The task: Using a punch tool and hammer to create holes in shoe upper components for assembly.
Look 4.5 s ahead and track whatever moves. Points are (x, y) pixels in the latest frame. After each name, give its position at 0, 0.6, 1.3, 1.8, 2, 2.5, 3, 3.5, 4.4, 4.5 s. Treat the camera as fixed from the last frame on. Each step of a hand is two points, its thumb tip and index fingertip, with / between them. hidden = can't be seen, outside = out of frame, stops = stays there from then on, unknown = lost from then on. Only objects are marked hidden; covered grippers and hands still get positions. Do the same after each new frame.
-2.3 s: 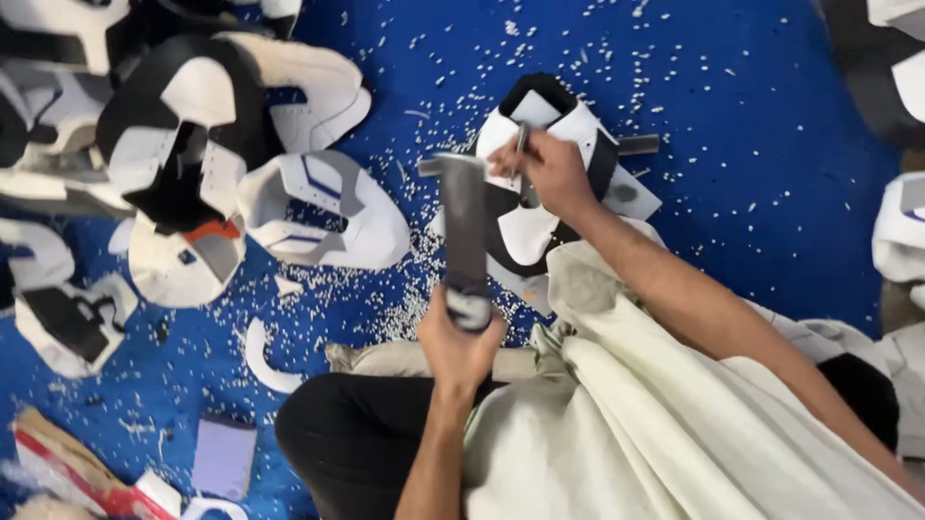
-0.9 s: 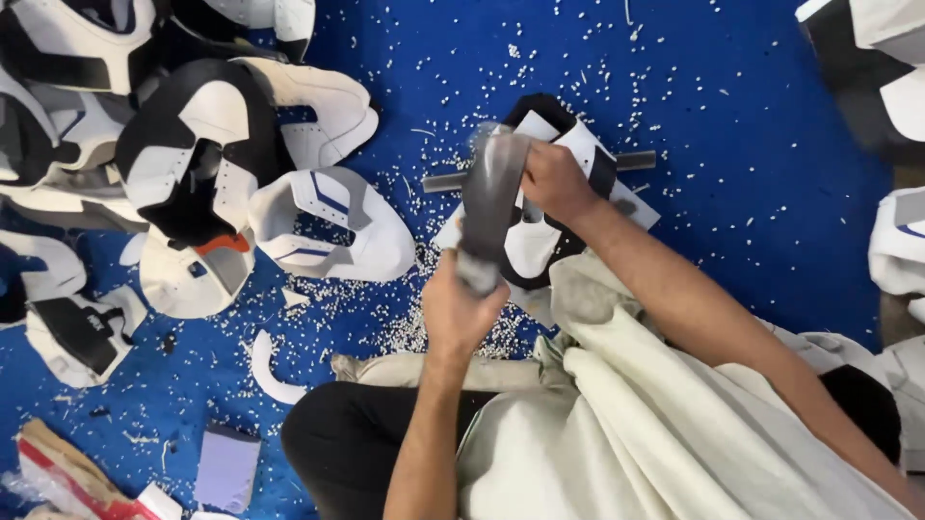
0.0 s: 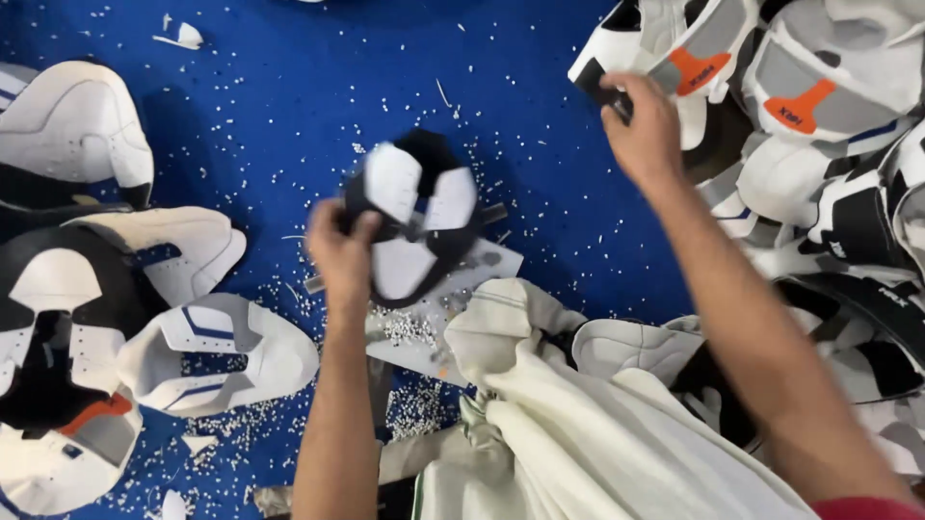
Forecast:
flat metal hammer bar with cloth-wrapped grip: (379, 393) (379, 393) (379, 393) (379, 393) (379, 393) (379, 393) (379, 393) (375, 426) (393, 353) (370, 376)
thin metal hole punch: (620, 105) (450, 371) hidden hidden hidden hidden (447, 225) (418, 263) (431, 239) (424, 250)
black and white shoe upper: (619, 51) (524, 186) stops
white and grey shoe upper with blue stripes: hidden (329, 358) (374, 279) (381, 275) (390, 281) (383, 276) (371, 288) stops
left hand: (377, 215)/(356, 209) (325, 338)/(316, 318) (376, 319)/(389, 287) (431, 342)/(430, 314) (443, 361)/(432, 320) (361, 294)/(330, 276) (360, 336)/(317, 315) (390, 484)/(349, 458) (417, 417)/(388, 412) (405, 435)/(374, 429)
right hand: (608, 112)/(608, 87) (457, 372)/(439, 367) (431, 246)/(403, 226) (477, 323)/(440, 304) (477, 327)/(448, 306) (488, 230)/(476, 211) (437, 237)/(430, 235) (416, 272)/(412, 274) (425, 260)/(422, 268) (419, 245)/(415, 251)

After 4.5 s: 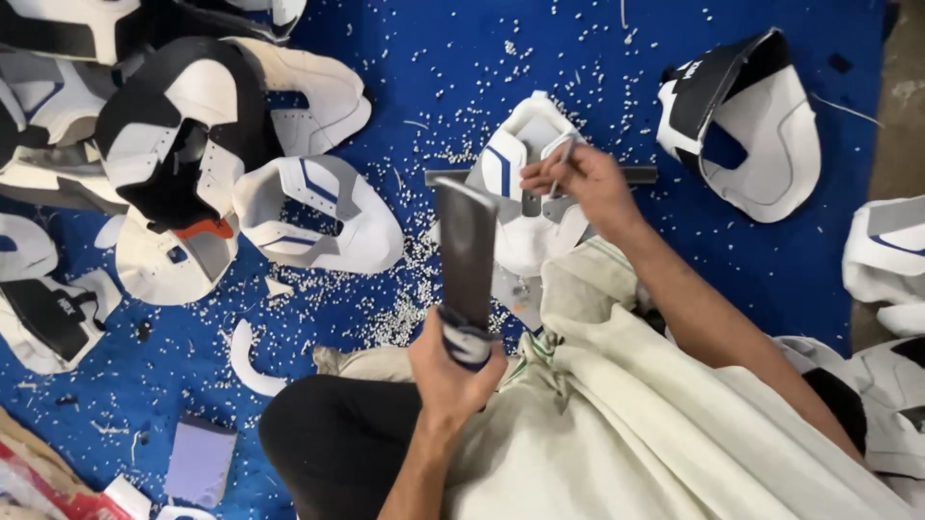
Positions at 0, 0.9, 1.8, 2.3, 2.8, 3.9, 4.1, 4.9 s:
flat metal hammer bar with cloth-wrapped grip: (465, 272) (471, 335) (427, 327) (457, 241) (507, 220) (493, 258) (428, 331) (467, 316)
thin metal hole punch: (559, 166) (542, 178) (550, 136) (567, 122) (582, 112) (526, 169) (520, 166) (510, 180)
left hand: (497, 339)/(468, 322) (508, 319)/(478, 304) (499, 332)/(453, 306) (502, 317)/(468, 300) (516, 300)/(484, 275) (501, 324)/(471, 312) (493, 365)/(440, 341) (493, 321)/(470, 304)
right hand: (555, 158)/(550, 163) (540, 179)/(531, 181) (539, 140)/(537, 140) (563, 115)/(554, 119) (567, 113)/(561, 119) (518, 184)/(506, 178) (515, 157)/(507, 160) (514, 177)/(500, 173)

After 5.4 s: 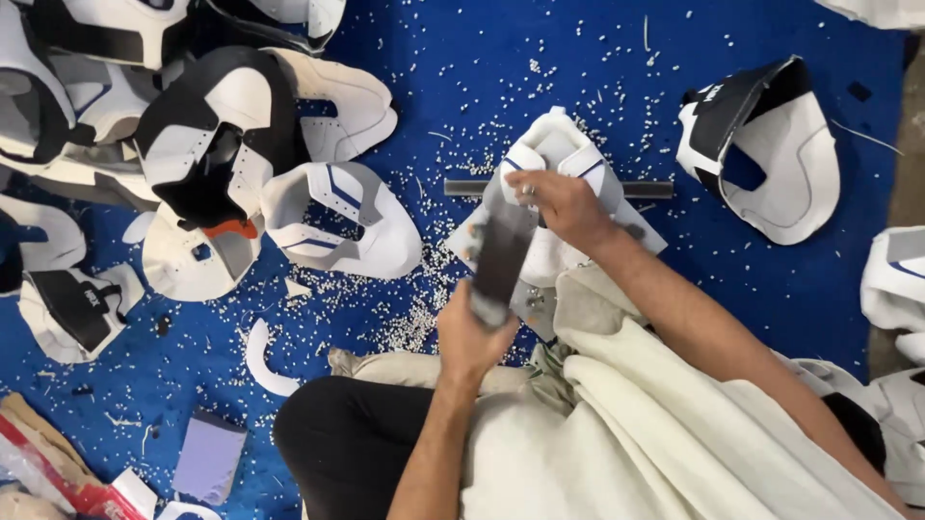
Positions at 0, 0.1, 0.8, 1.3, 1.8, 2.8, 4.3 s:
flat metal hammer bar with cloth-wrapped grip: (500, 263) (494, 240) (428, 301) (446, 311) (453, 312) (471, 314) (433, 308)
thin metal hole punch: (528, 192) (537, 168) (540, 118) (622, 112) (768, 133) hidden (552, 195)
black and white shoe upper: (760, 150) (760, 150) (760, 150) (760, 150) (784, 142) (601, 50) (549, 189)
white and grey shoe upper with blue stripes: (552, 196) (552, 196) (552, 196) (552, 196) (569, 181) hidden hidden
left hand: (511, 309)/(485, 288) (507, 308)/(483, 294) (505, 324)/(454, 300) (461, 375)/(432, 365) (527, 155)/(503, 159) (518, 118)/(530, 74) (465, 385)/(419, 343)
right hand: (532, 183)/(515, 172) (538, 183)/(522, 163) (532, 111)/(527, 112) (638, 87)/(617, 92) (741, 125)/(746, 130) (641, 65)/(620, 12) (541, 205)/(536, 199)

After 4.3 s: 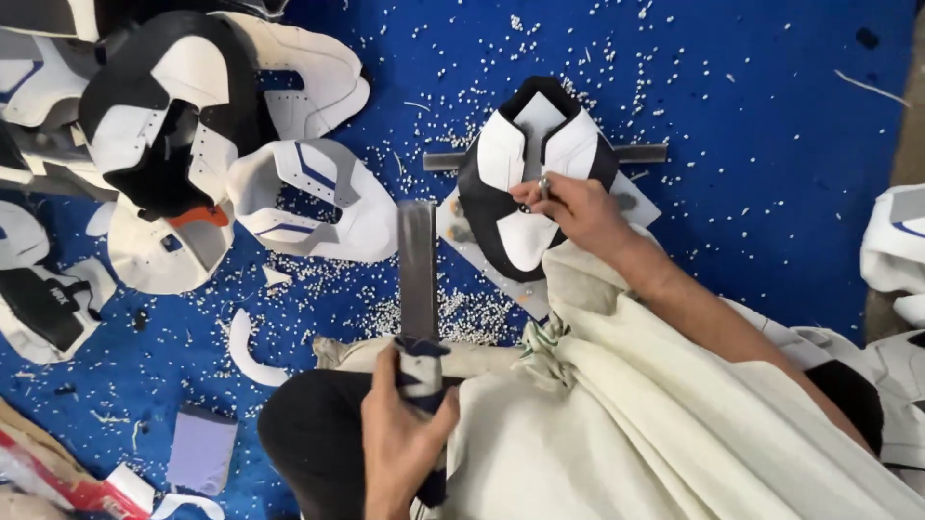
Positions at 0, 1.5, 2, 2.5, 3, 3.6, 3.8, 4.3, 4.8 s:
flat metal hammer bar with cloth-wrapped grip: (419, 311) (457, 398) (488, 333) (489, 329) (417, 434) (396, 297) (390, 497) (402, 340) (407, 289)
thin metal hole punch: (543, 188) (558, 168) (559, 170) (558, 164) (561, 137) (522, 178) (519, 182) (523, 162) (523, 137)
left hand: (453, 389)/(405, 344) (517, 335)/(479, 322) (521, 316)/(489, 304) (518, 310)/(483, 300) (506, 335)/(471, 314) (474, 362)/(437, 354) (475, 501)/(407, 445) (492, 352)/(443, 332) (489, 328)/(446, 307)
right hand: (532, 199)/(527, 192) (549, 174)/(543, 175) (552, 173)/(545, 175) (557, 168)/(540, 163) (551, 139)/(548, 145) (515, 180)/(507, 181) (512, 188)/(507, 188) (515, 164)/(509, 166) (513, 132)/(508, 137)

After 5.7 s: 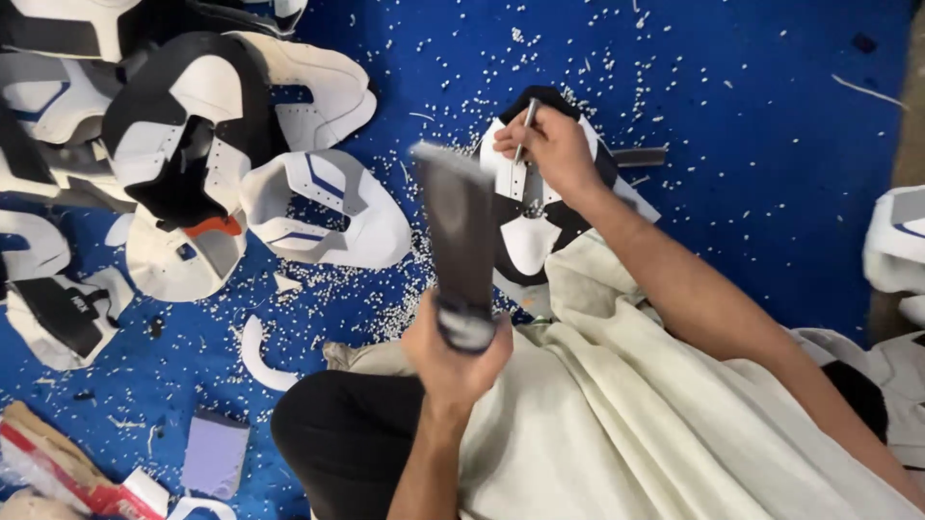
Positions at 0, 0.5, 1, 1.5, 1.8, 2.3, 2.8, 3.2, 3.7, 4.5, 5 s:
flat metal hammer bar with cloth-wrapped grip: (460, 246) (416, 251) (437, 305) (458, 298) (458, 298) (458, 298) (458, 298) (458, 298) (458, 298) (402, 420) (462, 269)
thin metal hole punch: (526, 130) (522, 118) (587, 101) (810, 22) (724, 106) (564, 261) (566, 218) (568, 189) (570, 157) (539, 199) (555, 168)
black and white shoe upper: (539, 185) (539, 185) (539, 185) (575, 138) (461, 57) stops
white and grey shoe upper with blue stripes: hidden hidden hidden outside outside (508, 229) (550, 72) (535, 167) (532, 177) stops
left hand: (503, 318)/(463, 305) (488, 331)/(430, 308) (452, 372)/(410, 366) (518, 143)/(496, 124) (403, 166)/(413, 171) (439, 233)/(439, 217) (502, 145)/(524, 96) (497, 255)/(531, 222) (500, 313)/(492, 273) (481, 401)/(403, 340) (499, 337)/(467, 321)
right hand: (515, 126)/(511, 131) (512, 110)/(509, 118) (593, 84)/(577, 96) (779, 26)/outside outside (539, 272)/(539, 249) (589, 70)/(572, 27) (589, 236)/(560, 193) (560, 173)/(547, 165) (539, 207)/(518, 198) (550, 163)/(544, 168)

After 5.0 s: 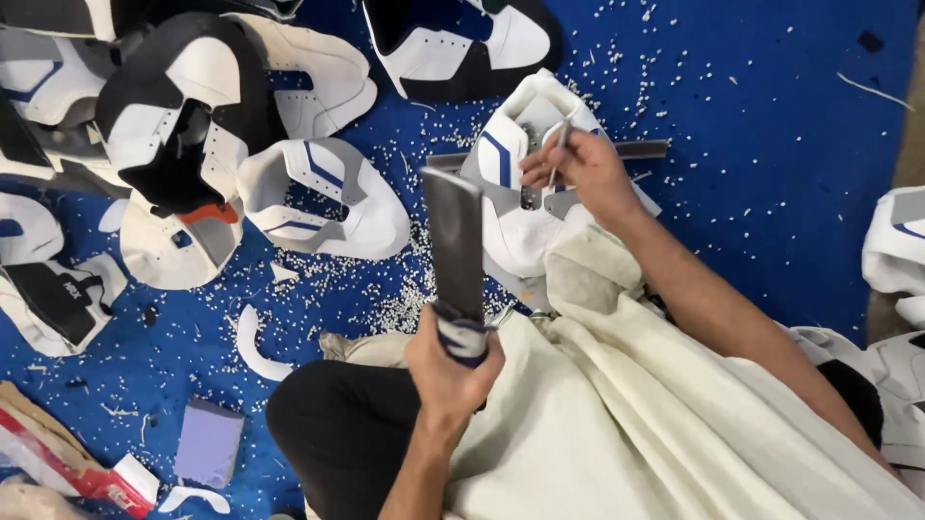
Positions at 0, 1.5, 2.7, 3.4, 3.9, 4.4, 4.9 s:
flat metal hammer bar with cloth-wrapped grip: (457, 263) (518, 228) (468, 335) (395, 305) (457, 253) (406, 422) (403, 406)
thin metal hole punch: (556, 156) hidden (542, 150) (509, 161) (518, 164) (505, 180) (509, 158)
left hand: (494, 335)/(461, 318) (518, 299)/(485, 276) (520, 297)/(478, 263) (478, 357)/(430, 356) (485, 318)/(456, 303) (472, 353)/(469, 343) (477, 325)/(449, 318)
right hand: (551, 150)/(545, 155) (546, 180)/(528, 169) (538, 149)/(528, 144) (505, 171)/(500, 170) (513, 164)/(510, 171) (500, 190)/(486, 177) (496, 163)/(494, 163)

